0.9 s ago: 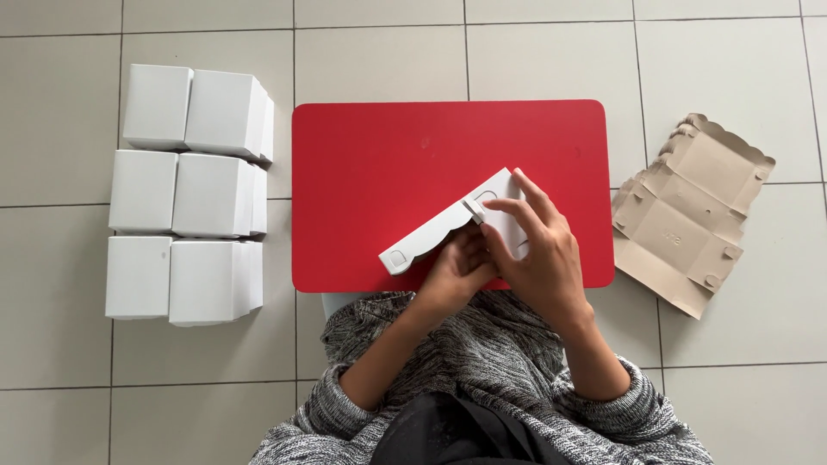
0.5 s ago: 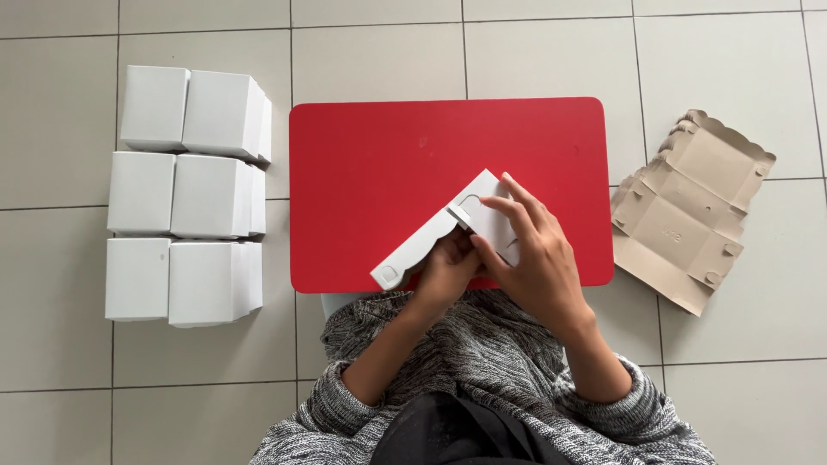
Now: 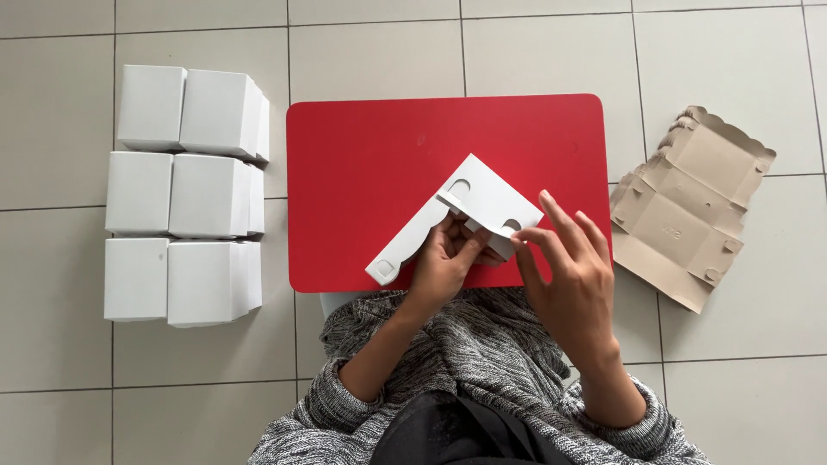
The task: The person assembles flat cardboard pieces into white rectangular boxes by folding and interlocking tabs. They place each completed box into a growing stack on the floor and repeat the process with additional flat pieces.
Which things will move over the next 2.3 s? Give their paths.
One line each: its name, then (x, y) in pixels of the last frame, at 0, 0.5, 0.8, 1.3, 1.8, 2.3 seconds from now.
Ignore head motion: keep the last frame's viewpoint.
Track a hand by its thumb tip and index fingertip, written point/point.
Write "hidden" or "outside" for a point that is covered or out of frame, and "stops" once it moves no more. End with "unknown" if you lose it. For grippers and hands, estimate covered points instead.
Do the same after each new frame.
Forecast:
left hand: (483, 235)/(479, 217) (487, 231)/(479, 215) (487, 227)/(477, 212) (483, 226)/(477, 209) (469, 221)/(477, 207) (477, 232)/(468, 204)
right hand: (515, 241)/(520, 238) (511, 225)/(513, 231) (504, 230)/(512, 231) (496, 232)/(502, 234) (493, 237)/(498, 239) (475, 259)/(490, 228)

